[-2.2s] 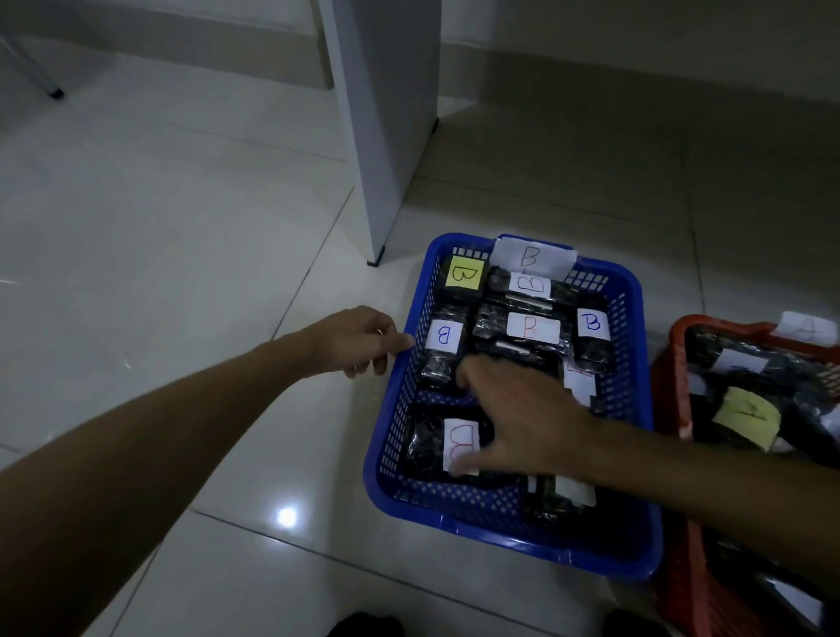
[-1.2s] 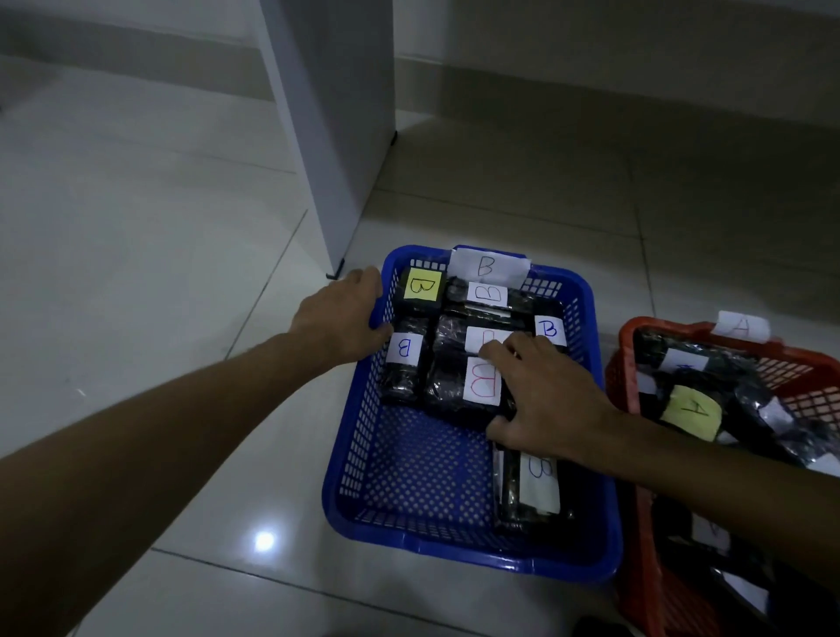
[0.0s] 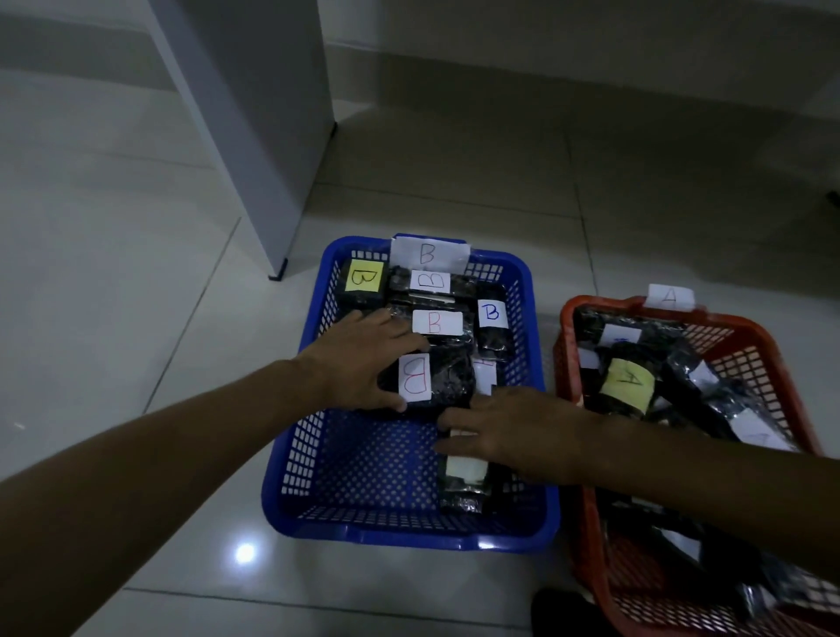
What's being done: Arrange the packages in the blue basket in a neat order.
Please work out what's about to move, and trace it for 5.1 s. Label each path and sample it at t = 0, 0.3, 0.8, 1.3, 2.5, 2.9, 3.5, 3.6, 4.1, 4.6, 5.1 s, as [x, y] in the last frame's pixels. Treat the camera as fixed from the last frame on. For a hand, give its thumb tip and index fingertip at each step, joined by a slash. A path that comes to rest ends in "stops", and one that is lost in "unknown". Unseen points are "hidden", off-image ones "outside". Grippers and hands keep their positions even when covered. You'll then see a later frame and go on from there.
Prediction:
black package with pale green B label: [466, 462] [480, 449] [450, 281] [452, 294] [432, 360] [426, 360] [426, 360] [426, 360] [371, 312] [338, 341] [341, 330]
slim black package with small B label: [462, 500] [462, 500] [462, 500] [462, 500] [434, 471] [469, 278] [428, 306] stops
left hand: [409, 407]/[430, 338] [415, 405]/[428, 349] [414, 420]/[451, 350] [406, 409]/[442, 346] [404, 381]/[428, 327] [389, 393]/[395, 324] [382, 405]/[380, 380] [384, 400]/[376, 382] [311, 335]/[313, 354] [304, 356]/[309, 357] [478, 450]/[509, 436]
right hand: [497, 445]/[430, 431] [484, 467]/[449, 417] [439, 307]/[449, 256] [442, 321]/[456, 278] [453, 478]/[411, 441] [454, 297]/[461, 245] [418, 329]/[415, 288] [413, 314]/[417, 278] [349, 329]/[370, 283] [343, 391]/[337, 325] [524, 352]/[520, 344]

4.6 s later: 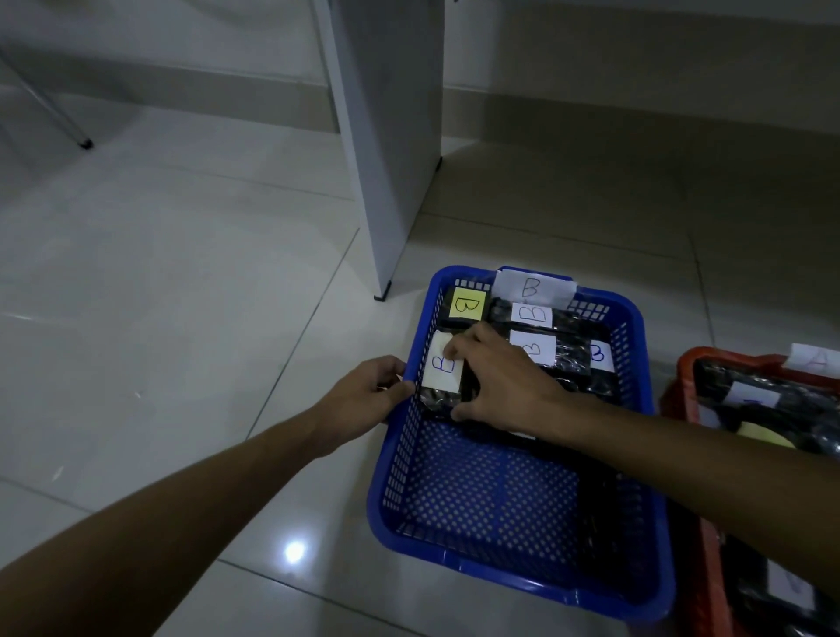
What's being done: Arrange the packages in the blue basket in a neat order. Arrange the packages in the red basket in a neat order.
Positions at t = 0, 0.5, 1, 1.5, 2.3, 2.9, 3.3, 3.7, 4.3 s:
narrow black package with red B label: [598, 523] [596, 520] [567, 489] [588, 388] [593, 357] [603, 352] stops
left hand: [415, 378]/[417, 379] [583, 502]/[620, 493] [554, 459]/[601, 465] [578, 361]/[587, 351] [557, 362]/[579, 342] [586, 338]/[589, 319] [796, 440]/[787, 413] [831, 464]/[810, 431] outside
right hand: [447, 417]/[444, 352] [645, 404]/[640, 395] [649, 414]/[644, 408] [618, 395]/[619, 369] [596, 385]/[598, 333] [624, 373]/[645, 324] outside outside outside

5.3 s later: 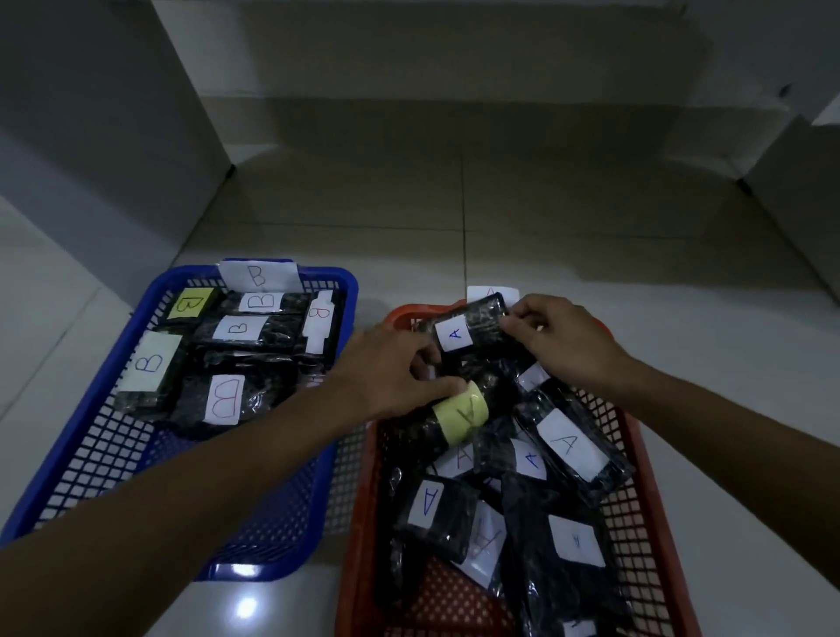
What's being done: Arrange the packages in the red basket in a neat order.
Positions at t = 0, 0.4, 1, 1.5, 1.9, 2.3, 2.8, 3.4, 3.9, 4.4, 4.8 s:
black package with yellow A label: [458, 414] [462, 451] [430, 563] stops
long black package with blue A label: [459, 330] [474, 336] [508, 405] [481, 528] stops
long black package with red A label: [530, 377] [530, 377] [522, 374] [515, 371] [499, 386] [504, 457] [511, 446] [530, 443] [527, 451] stops
small black package with red A label: hidden [475, 386] [475, 386] [475, 386] [475, 386] [475, 386] [475, 386] [475, 386] [484, 383] [507, 365] [510, 356]
left hand: [468, 386]/[443, 362] [478, 462]/[470, 421] [427, 412]/[426, 404] [448, 384]/[455, 343] [427, 375]/[444, 344] [420, 366]/[440, 345] [419, 371]/[430, 344] [399, 361]/[414, 307] [412, 369]/[417, 315] [437, 375]/[461, 355] [428, 398]/[424, 387]
right hand: [501, 316]/[502, 324] [520, 310]/[518, 312] [518, 321]/[508, 341] [507, 363]/[519, 337] [507, 398]/[508, 380] [519, 496]/[505, 463] [497, 462]/[495, 426] [495, 413]/[497, 417] [483, 411]/[478, 362] [504, 388]/[507, 333] [504, 381]/[498, 329]

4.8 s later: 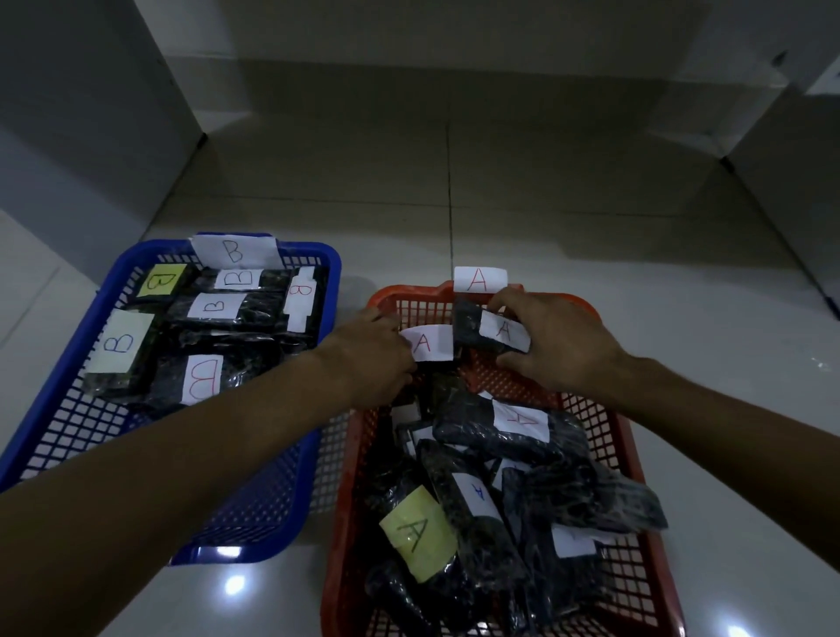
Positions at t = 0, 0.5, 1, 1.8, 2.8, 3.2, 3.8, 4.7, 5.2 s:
long black package with red A label: [514, 426] [514, 426] [514, 426] [510, 424] [476, 349] [475, 355] [487, 354] [443, 417] [443, 417]
small black package with red A label: [499, 331] [506, 333] [501, 345] hidden hidden [516, 385] [498, 372] [470, 353] [475, 356]
small black box with red A label: [428, 345] [435, 348] [426, 352] [429, 358] [410, 360] stops
left hand: [415, 376]/[410, 365] [416, 355]/[455, 326] [404, 361]/[442, 335] [417, 344]/[424, 321] [425, 371]/[433, 307] [441, 384]/[435, 333] [396, 337]/[401, 303] [380, 334]/[381, 305] [377, 338]/[379, 316]
right hand: [491, 358]/[486, 305] [491, 363]/[499, 316] [485, 377]/[492, 314] [480, 434]/[481, 396] [471, 367]/[458, 317] [515, 399]/[539, 321] [501, 331]/[510, 318] [481, 374]/[465, 320] [485, 367]/[444, 326]

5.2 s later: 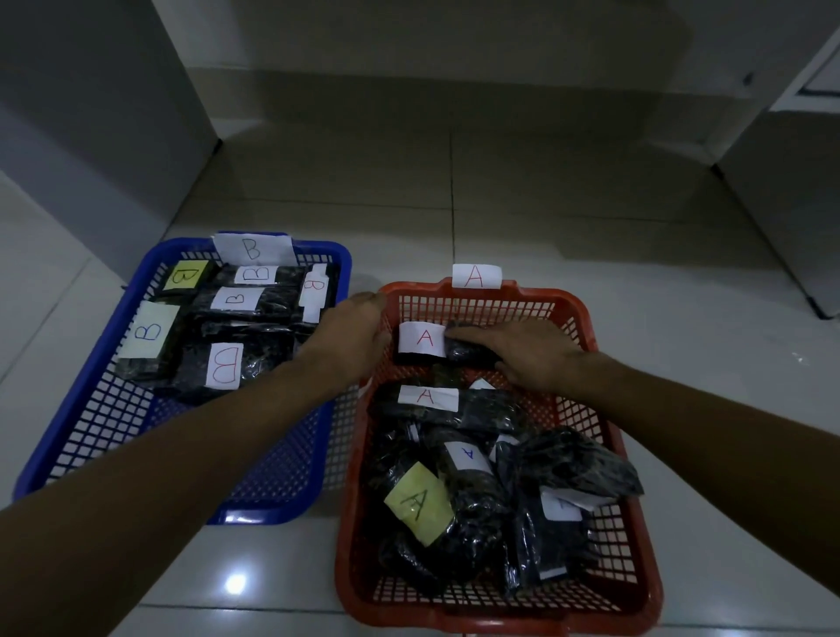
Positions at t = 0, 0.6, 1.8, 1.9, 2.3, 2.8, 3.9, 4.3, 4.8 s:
small black package with red A label: [475, 347] [483, 331] [478, 354] [479, 354] [501, 353] [490, 353] [481, 340] [479, 333] [485, 333]
small black box with red A label: [421, 341] [421, 341] [434, 339] [433, 339] [451, 335] [447, 340] [424, 331] stops
red plastic basket: [492, 449] [492, 448] [497, 450] [497, 450] [503, 452] [498, 451] [504, 425] stops
left hand: [385, 329]/[387, 309] [383, 329]/[386, 304] [405, 363]/[413, 338] [402, 364]/[412, 337] [433, 347]/[476, 318] [428, 342]/[461, 318] [388, 342]/[386, 316] [392, 342]/[386, 314] [395, 342]/[389, 308]
right hand: [485, 358]/[446, 319] [496, 345]/[466, 306] [482, 361]/[454, 325] [485, 362]/[456, 326] [504, 366]/[480, 337] [499, 369]/[492, 343] [482, 351]/[491, 341] [481, 351]/[488, 334] [474, 341]/[462, 313]

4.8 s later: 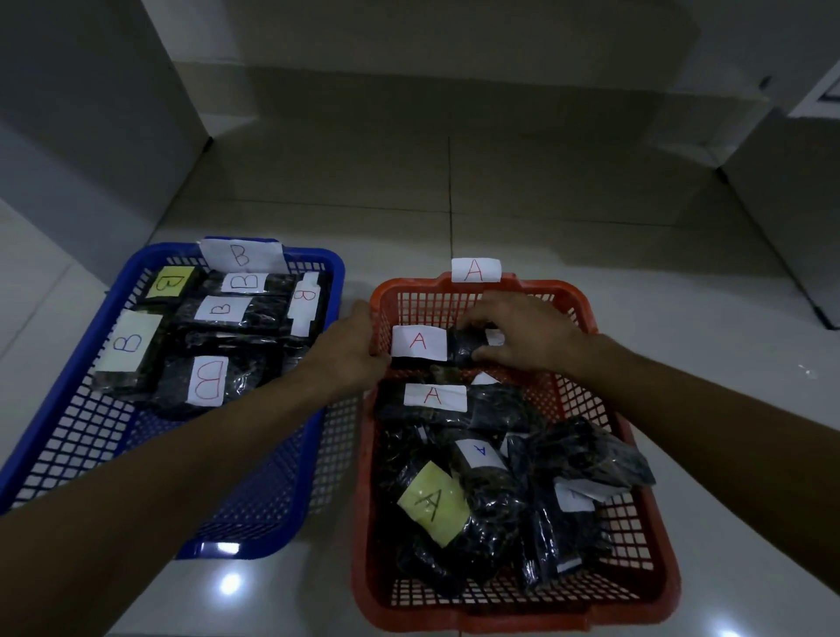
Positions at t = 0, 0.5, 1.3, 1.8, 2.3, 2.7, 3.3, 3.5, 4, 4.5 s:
black package with large A label: [592, 456] [592, 456] [592, 456] [592, 456] [592, 456] [592, 456] [592, 456] [592, 456] [574, 404] [558, 395]
long black package with red A label: [446, 402] [446, 402] [483, 326] [482, 325] [489, 332] stops
flat black package with red A label: hidden hidden [456, 411] [456, 411] [459, 412] [484, 317] [506, 313] [498, 317] [517, 317] [517, 317]
left hand: [389, 355]/[383, 318] [396, 353]/[385, 314] [386, 341]/[396, 337] [386, 338]/[395, 337] [388, 342]/[389, 340] [388, 344]/[390, 343] [394, 340]/[383, 329] [393, 338]/[382, 327] [439, 333]/[426, 301] [418, 359]/[411, 321]
right hand: [472, 353]/[459, 323] [427, 351]/[425, 331] [497, 332]/[483, 297] [501, 334]/[489, 311] [479, 412]/[476, 387] [505, 299]/[508, 297] [518, 333]/[511, 307] [488, 348]/[496, 330] [564, 375]/[554, 341] [563, 370]/[540, 349]

